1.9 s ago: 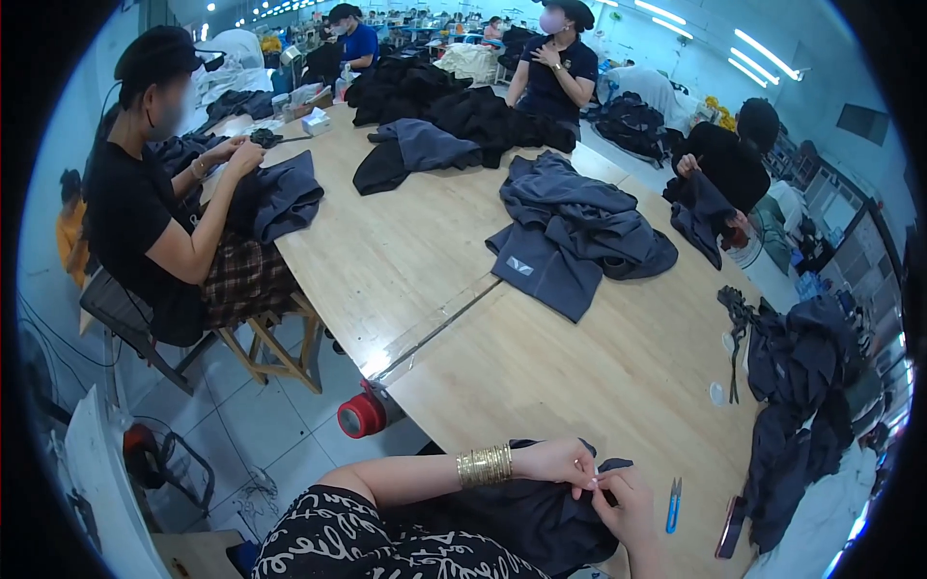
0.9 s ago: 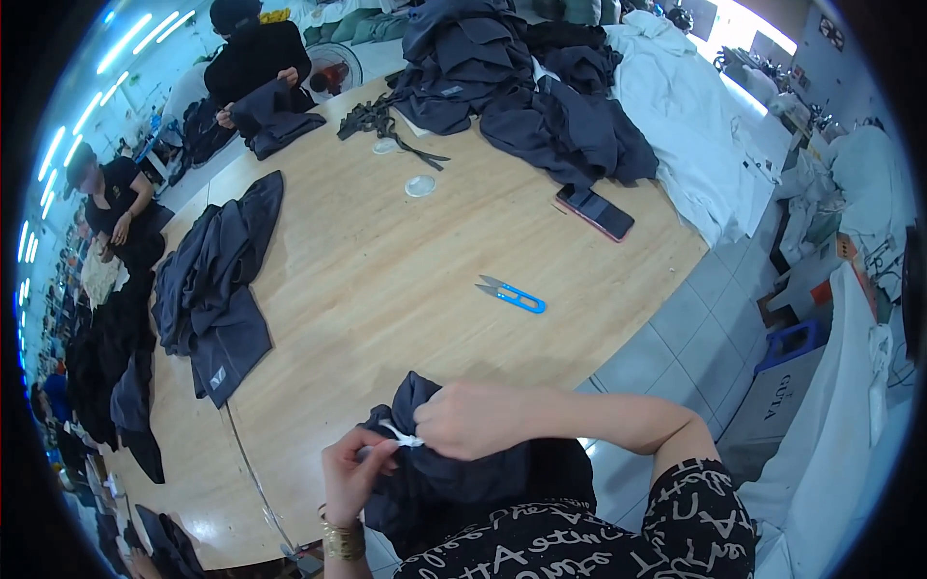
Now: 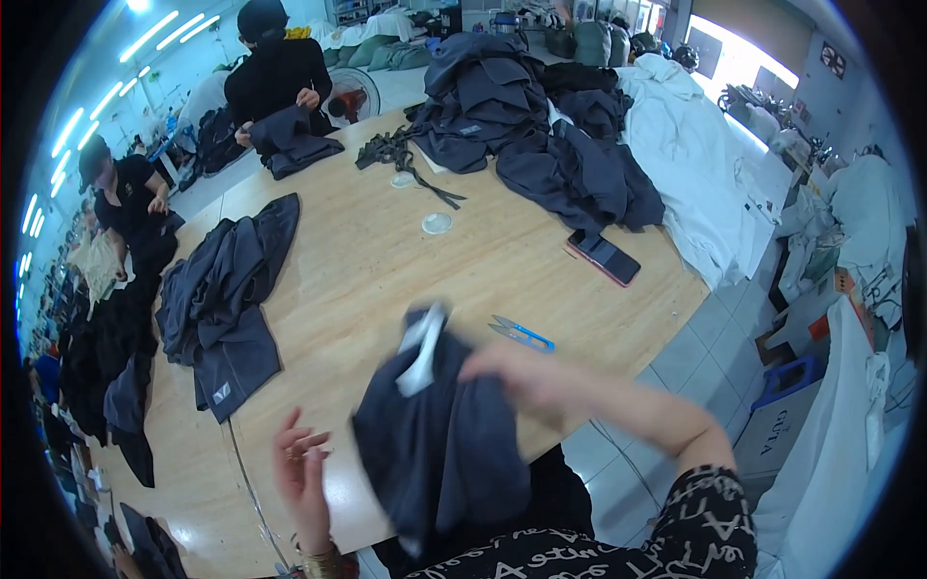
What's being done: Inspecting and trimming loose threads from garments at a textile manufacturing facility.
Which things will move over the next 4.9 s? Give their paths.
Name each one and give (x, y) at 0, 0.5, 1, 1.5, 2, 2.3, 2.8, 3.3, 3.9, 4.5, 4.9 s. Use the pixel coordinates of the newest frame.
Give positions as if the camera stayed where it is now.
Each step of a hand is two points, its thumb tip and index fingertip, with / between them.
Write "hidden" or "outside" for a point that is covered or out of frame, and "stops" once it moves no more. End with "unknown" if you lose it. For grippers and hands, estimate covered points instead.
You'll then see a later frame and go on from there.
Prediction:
dark grey shorts with white label: (439, 441) (589, 98) hidden hidden hidden hidden hidden hidden hidden hidden hidden
blue thread snips: (524, 336) (524, 336) (498, 341) (498, 336) (502, 339) (499, 337) (499, 339) (521, 327) (348, 436) (456, 332) (479, 326)
dark grey shorts with logo: hidden hidden hidden (198, 310) (208, 301) (210, 299) (198, 306) (338, 470) (340, 481) (337, 473) (344, 469)
left hand: (315, 447)/(311, 432) (332, 467)/(331, 459) (367, 447)/(369, 441) (219, 339)/(201, 333) (196, 355)/(182, 333) (196, 343)/(187, 331) (161, 286)/(161, 285) (437, 473)/(432, 446) (250, 476)/(230, 460) (252, 509)/(258, 496) (254, 508)/(255, 490)
right hand: (472, 372)/(460, 371) (578, 188)/(580, 188) (503, 345)/(503, 318) (504, 342)/(504, 314) (506, 346)/(507, 318) (503, 345)/(505, 317) (503, 347)/(503, 320) (528, 320)/(530, 317) (352, 434)/(347, 417) (456, 331)/(446, 327) (477, 325)/(463, 313)

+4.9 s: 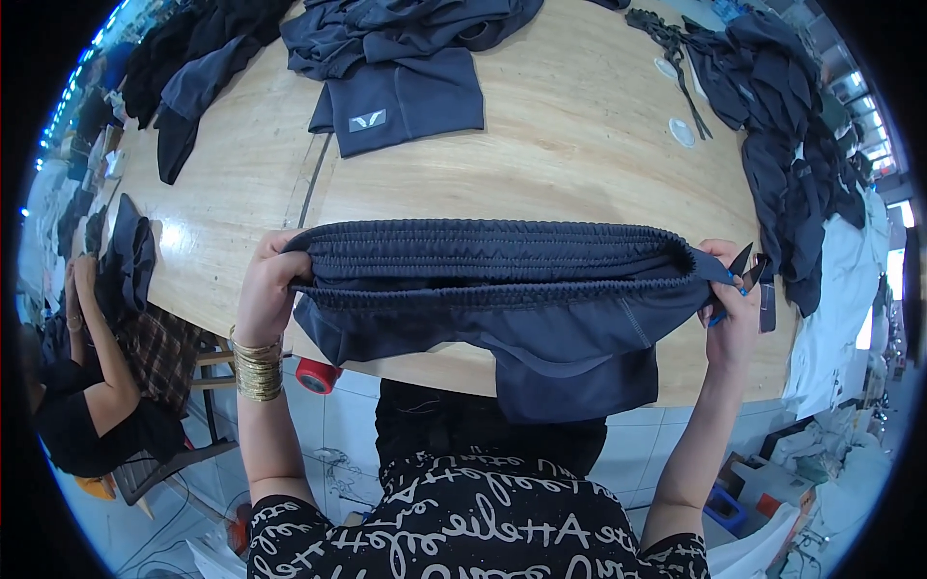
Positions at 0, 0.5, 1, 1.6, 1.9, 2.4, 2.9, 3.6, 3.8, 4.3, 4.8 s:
blue thread snips: (736, 284) (735, 279) (726, 270) (862, 163) (667, 298) (580, 361) (546, 399) (566, 367) (562, 354) (579, 428) (615, 365)
dark grey shorts with logo: (507, 304) (497, 306) (499, 301) (529, 102) (480, 163) (465, 208) (470, 226) (455, 226) (463, 226) (491, 272) (497, 277)
left hand: (308, 268)/(328, 245) (308, 249)/(313, 255) (317, 230)/(320, 246) (199, 45)/(233, 1) (326, 260)/(331, 243) (370, 300)/(382, 266) (347, 273)/(350, 241) (323, 282)/(326, 252) (369, 317)/(379, 308) (368, 292)/(370, 279) (391, 280)/(383, 245)
right hand: (716, 272)/(707, 248) (722, 264)/(714, 250) (717, 251)/(709, 258) (833, 127)/(829, 109) (650, 287)/(622, 261) (555, 336)/(538, 304) (543, 377)/(521, 354) (547, 347)/(531, 321) (549, 331)/(541, 310) (564, 412)/(558, 391) (599, 347)/(590, 326)

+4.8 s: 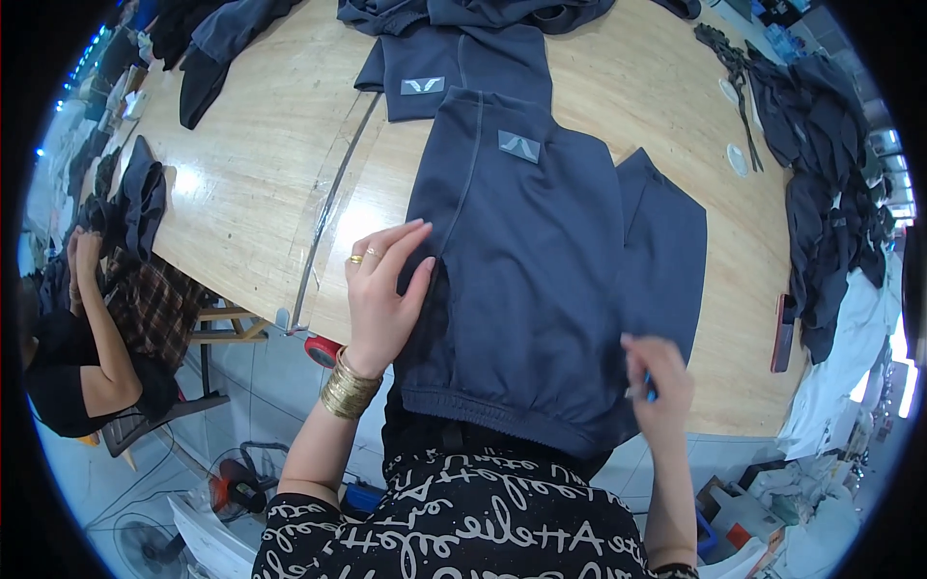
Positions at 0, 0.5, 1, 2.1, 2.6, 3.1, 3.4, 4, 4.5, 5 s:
blue thread snips: (646, 386) (679, 233) (685, 323) (804, 296) (693, 269) (659, 317) (631, 290) (676, 326) (683, 340) (735, 329)
dark grey shorts with logo: (550, 282) (542, 253) (503, 249) (579, 387) (537, 305) (524, 299) (530, 278) (529, 276) (530, 278) (527, 257)
left hand: (428, 265)/(425, 226) (429, 223)/(428, 176) (346, 322)/(338, 332) (259, 258)/(264, 216) (400, 241)/(403, 232) (399, 244)/(403, 224) (402, 228)/(409, 213) (418, 227)/(436, 214) (387, 253)/(400, 228) (357, 195)/(378, 188)
right hand: (632, 365)/(629, 344) (670, 224)/(683, 204) (664, 318)/(671, 304) (781, 272)/(787, 276) (670, 263)/(678, 253) (637, 300)/(649, 277) (617, 286)/(628, 253) (660, 314)/(669, 300) (663, 337)/(674, 339) (717, 321)/(717, 330)

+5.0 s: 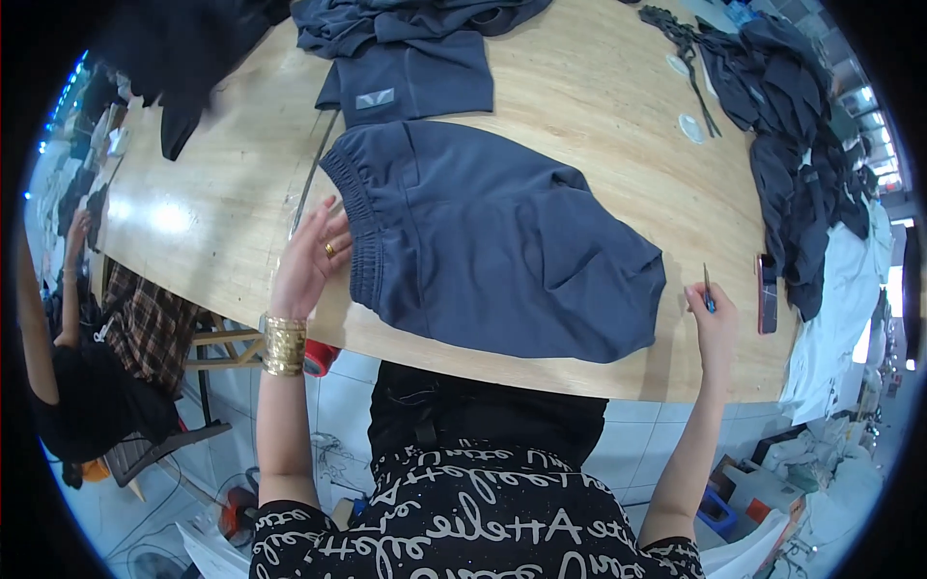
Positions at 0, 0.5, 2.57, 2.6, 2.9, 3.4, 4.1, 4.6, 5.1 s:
blue thread snips: (708, 292) (707, 305) (708, 317) (703, 315) (670, 349) (620, 372) (615, 367) (614, 385) (635, 371)
dark grey shorts with logo: (485, 246) (491, 243) (632, 324) (627, 321) (610, 307) (613, 305) stops
left hand: (320, 205)/(341, 197) (393, 282)/(384, 273) (597, 321)/(604, 301) (596, 312)/(594, 308) (573, 334)/(566, 341) (573, 344)/(554, 342) (576, 343)/(554, 346) (581, 355)/(556, 350) (576, 347)/(562, 348)
right hand: (688, 287)/(690, 296) (677, 294)/(683, 283) (674, 317)/(667, 327) (667, 317)/(662, 326) (643, 345)/(673, 313) (606, 377)/(631, 346) (595, 373)/(615, 343) (592, 374)/(609, 364) (611, 383)/(634, 351)

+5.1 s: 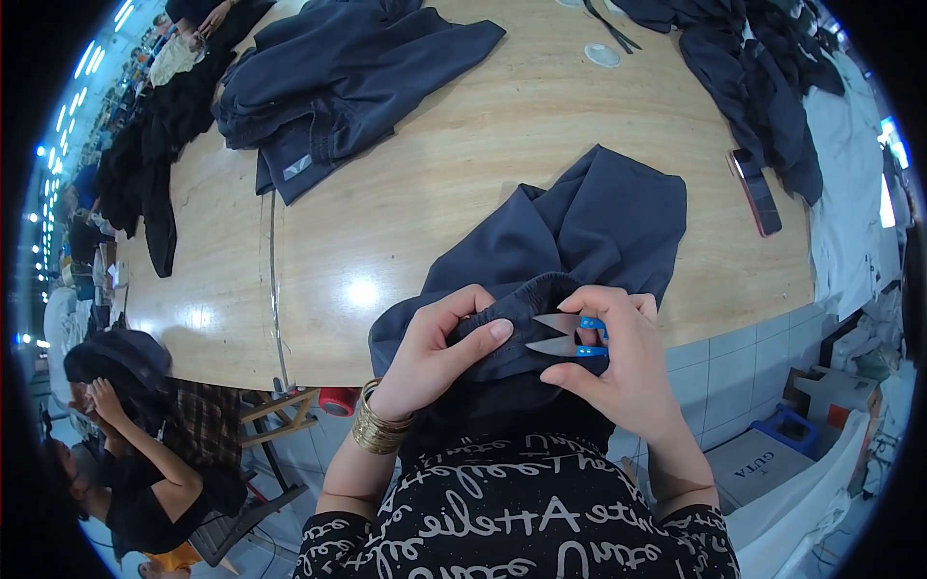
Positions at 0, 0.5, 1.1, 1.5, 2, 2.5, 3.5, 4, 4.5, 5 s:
blue thread snips: (574, 336) (562, 345) (560, 352) (558, 352) (558, 354) (564, 351) (559, 351) (557, 350) (576, 337) (556, 341)
right hand: (547, 356)/(569, 315) (546, 359)/(568, 335) (545, 368)/(569, 340) (549, 366)/(572, 341) (550, 367)/(573, 339) (543, 379)/(556, 355) (544, 365)/(570, 341) (545, 361)/(569, 338) (557, 347)/(581, 328) (544, 353)/(566, 326)

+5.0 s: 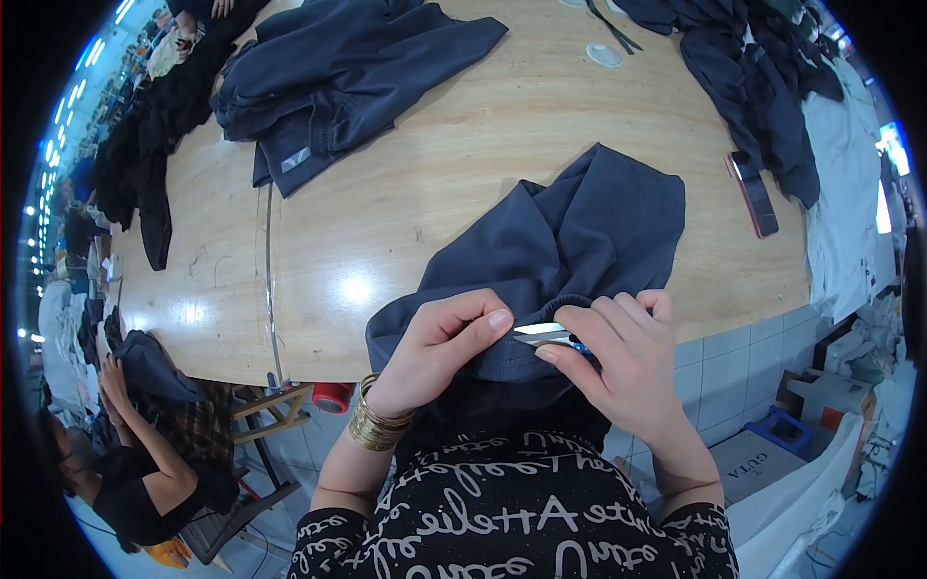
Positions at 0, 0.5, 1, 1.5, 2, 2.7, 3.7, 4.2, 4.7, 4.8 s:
blue thread snips: (556, 337) (559, 334) (565, 336) (566, 334) (574, 328) (560, 350) (574, 345) (559, 350) stops
left hand: (506, 313)/(501, 335) (502, 315)/(497, 337) (501, 314)/(494, 337) (502, 312)/(506, 333) (500, 308)/(499, 332) (499, 300)/(497, 328) (490, 293)/(501, 322) stops
right hand: (544, 349)/(566, 322) (544, 346)/(570, 327) (549, 348)/(574, 325) (549, 344)/(575, 325) (554, 340)/(579, 321) (546, 363)/(569, 340) stops

